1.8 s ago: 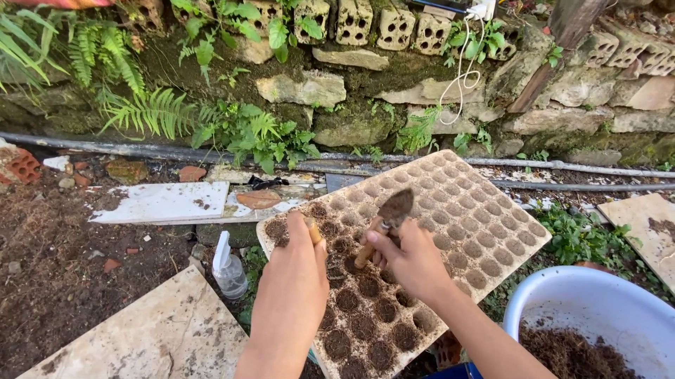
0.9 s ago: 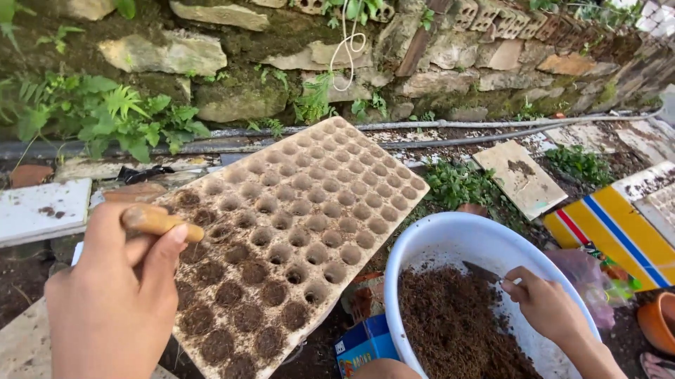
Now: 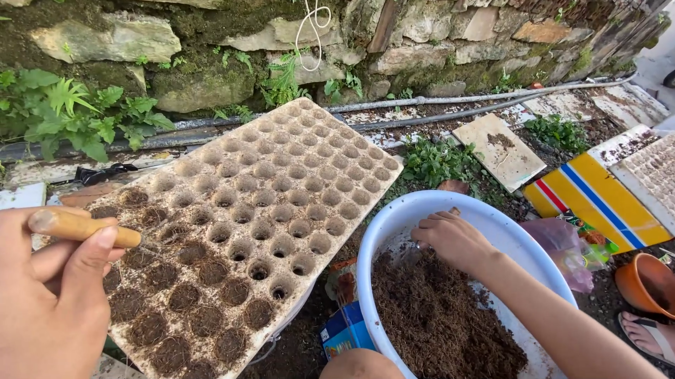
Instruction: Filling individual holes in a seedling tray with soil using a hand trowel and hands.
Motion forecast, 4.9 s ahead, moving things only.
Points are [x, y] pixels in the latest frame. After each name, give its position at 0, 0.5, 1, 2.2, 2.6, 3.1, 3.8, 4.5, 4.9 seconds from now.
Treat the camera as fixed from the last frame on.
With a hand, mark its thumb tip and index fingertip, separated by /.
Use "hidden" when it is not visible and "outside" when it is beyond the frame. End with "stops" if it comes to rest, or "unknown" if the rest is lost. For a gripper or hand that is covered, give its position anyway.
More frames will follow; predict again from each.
small hand trowel with wooden handle: [417, 245] [404, 278] [422, 264] [190, 205] [191, 203] [189, 204] [207, 189] [209, 213] [198, 225]
mini hand rake with wooden handle: [114, 236] [152, 238] [129, 227] outside [46, 192] [110, 201] [57, 190] outside outside
left hand: [106, 230]/[84, 224] [143, 228]/[124, 220] [115, 214]/[88, 215] outside [69, 193]/[47, 198] [120, 204]/[98, 205] [81, 194]/[63, 204] outside [9, 216]/outside
right hand: [433, 241]/[412, 240] [410, 262]/[410, 278] [427, 256]/[427, 270] [198, 185]/[205, 175] [199, 188]/[204, 168] [197, 182]/[202, 171] [220, 180]/[230, 182] [220, 201]/[233, 214] [221, 206]/[225, 223]

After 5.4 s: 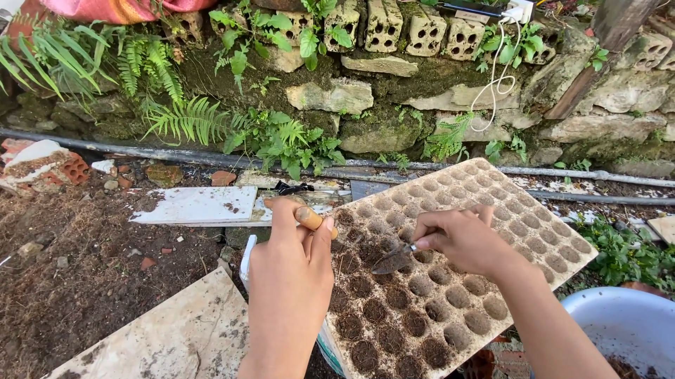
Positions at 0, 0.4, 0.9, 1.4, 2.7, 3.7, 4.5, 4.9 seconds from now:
small hand trowel with wooden handle: [403, 254] [393, 246] [407, 248] [401, 277] [398, 203] [371, 219] [381, 211] [379, 213]
mini hand rake with wooden handle: [319, 224] [320, 225] [326, 231] [327, 232] [346, 245] [340, 238] stops
left hand: [331, 228]/[313, 226] [333, 228]/[315, 228] [340, 237]/[323, 242] [343, 238]/[325, 243] [347, 267]/[342, 252] [347, 249]/[336, 239] stops
right hand: [417, 240]/[419, 253] [413, 231]/[413, 251] [426, 246]/[425, 259] [404, 281]/[409, 289] [381, 216]/[376, 231] [368, 227]/[366, 238] [375, 220]/[374, 232] [374, 224]/[373, 234]

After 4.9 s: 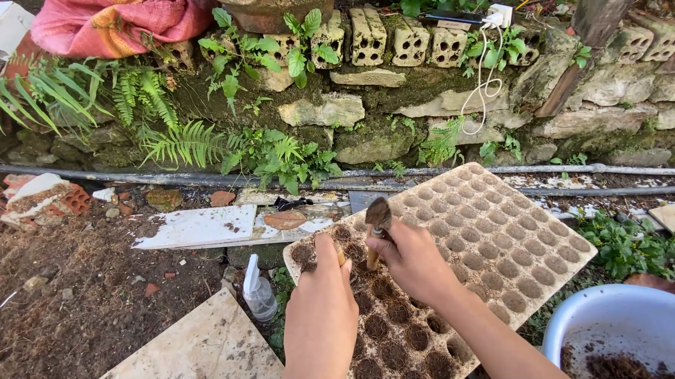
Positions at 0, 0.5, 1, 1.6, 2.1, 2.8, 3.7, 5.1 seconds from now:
small hand trowel with wooden handle: [378, 227] [372, 232] [371, 233] [369, 231] [379, 230] [383, 228] [377, 238] outside
mini hand rake with wooden handle: [341, 255] [342, 254] [342, 252] [345, 251] [346, 247] [345, 250] [346, 251] [353, 262]
right hand: [373, 240]/[373, 249] [373, 250]/[375, 260] [366, 249]/[380, 262] [362, 247]/[373, 260] [380, 248]/[378, 255] [377, 246]/[371, 257] [370, 250]/[380, 263] [661, 276]/[661, 280]

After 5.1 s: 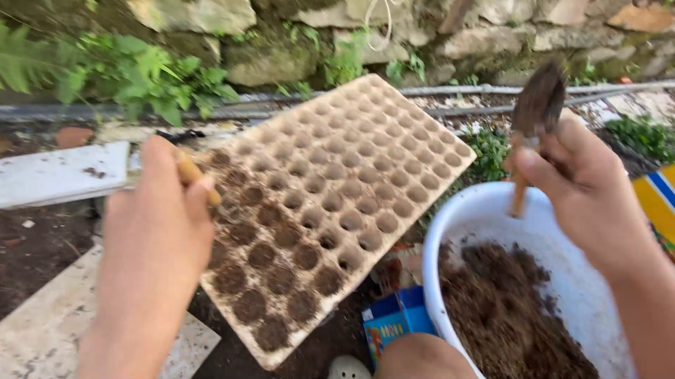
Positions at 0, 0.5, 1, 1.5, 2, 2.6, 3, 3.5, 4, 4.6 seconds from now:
small hand trowel with wooden handle: [530, 137] [509, 256] [460, 258] [459, 279] [395, 216] [274, 178] [274, 182] [274, 184] [303, 169] [299, 173]
mini hand rake with wooden handle: [202, 185] [202, 195] [176, 196] [177, 192] [156, 149] [116, 137] [177, 141] [222, 150] [216, 144] [192, 144]
left hand: [202, 196]/[198, 190] [194, 181]/[180, 163] [164, 178]/[173, 196] [167, 166]/[171, 181] [156, 138]/[139, 140] [125, 132]/[103, 135] [190, 143]/[185, 138] [235, 151]/[223, 164] [233, 154]/[219, 162] [209, 153]/[196, 158]
right hand: [514, 162]/[513, 166] [528, 261]/[527, 260] [472, 251]/[465, 249] [472, 263]/[463, 275] [410, 207]/[398, 209] [298, 166]/[309, 183] [300, 175]/[309, 179] [311, 178]/[310, 185] [325, 168]/[332, 180] [316, 173]/[317, 182]

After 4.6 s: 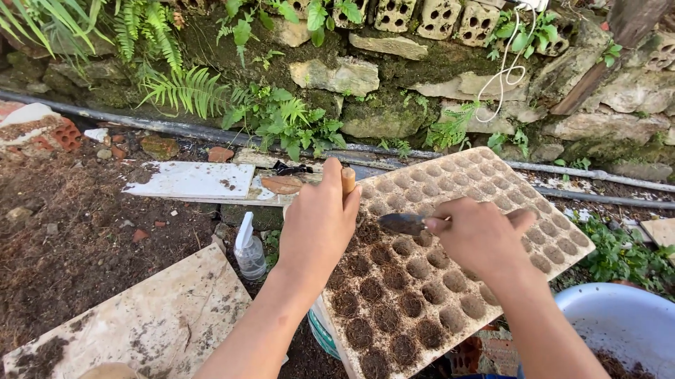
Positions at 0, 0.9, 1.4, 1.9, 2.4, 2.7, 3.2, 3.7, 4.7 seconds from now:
small hand trowel with wooden handle: [418, 224] [399, 227] [402, 224] [403, 228] [416, 223] [406, 221] [405, 218] [396, 223] [376, 203]
mini hand rake with wooden handle: [348, 184] [314, 172] [311, 173] [315, 173] [318, 173] [321, 177] [320, 175] [328, 176] [329, 176]
left hand: [358, 193]/[347, 195] [327, 172]/[317, 179] [323, 170]/[311, 177] [327, 174]/[318, 182] [333, 180]/[319, 185] [336, 181]/[323, 188] [336, 180]/[322, 187] [340, 183]/[326, 187] [342, 189]/[322, 183]
right hand: [436, 227]/[431, 235] [415, 227]/[412, 231] [419, 225]/[413, 235] [422, 232]/[421, 245] [432, 218]/[429, 225] [412, 211]/[411, 218] [410, 208]/[406, 215] [400, 211]/[400, 217] [383, 185]/[370, 195]

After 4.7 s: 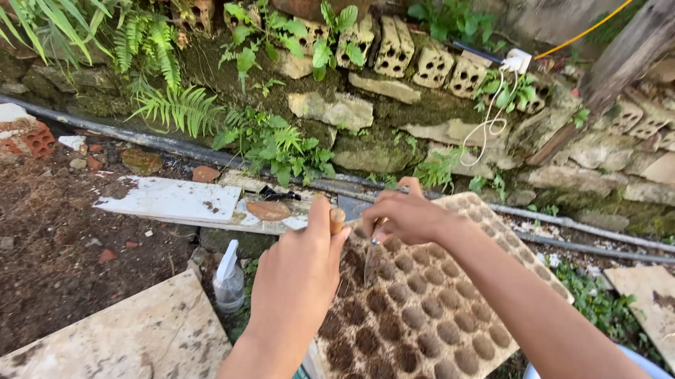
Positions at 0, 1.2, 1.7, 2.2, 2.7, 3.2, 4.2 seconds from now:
small hand trowel with wooden handle: [374, 246] [406, 235] [395, 239] [390, 244] [391, 249] [378, 249] [386, 251]
mini hand rake with wooden handle: [336, 222] [360, 238] [359, 233] [357, 232] stops
left hand: [349, 236]/[328, 229] [360, 247]/[351, 230] [362, 241]/[352, 234] [360, 242]/[350, 234] [360, 242]/[350, 234] [358, 243]/[348, 227] [358, 240]/[347, 224]
right hand: [382, 230]/[369, 238] [388, 247]/[389, 249] [381, 253]/[389, 253] [380, 257]/[384, 258] [380, 259]/[383, 262] [371, 267]/[379, 264] [374, 263]/[381, 266]

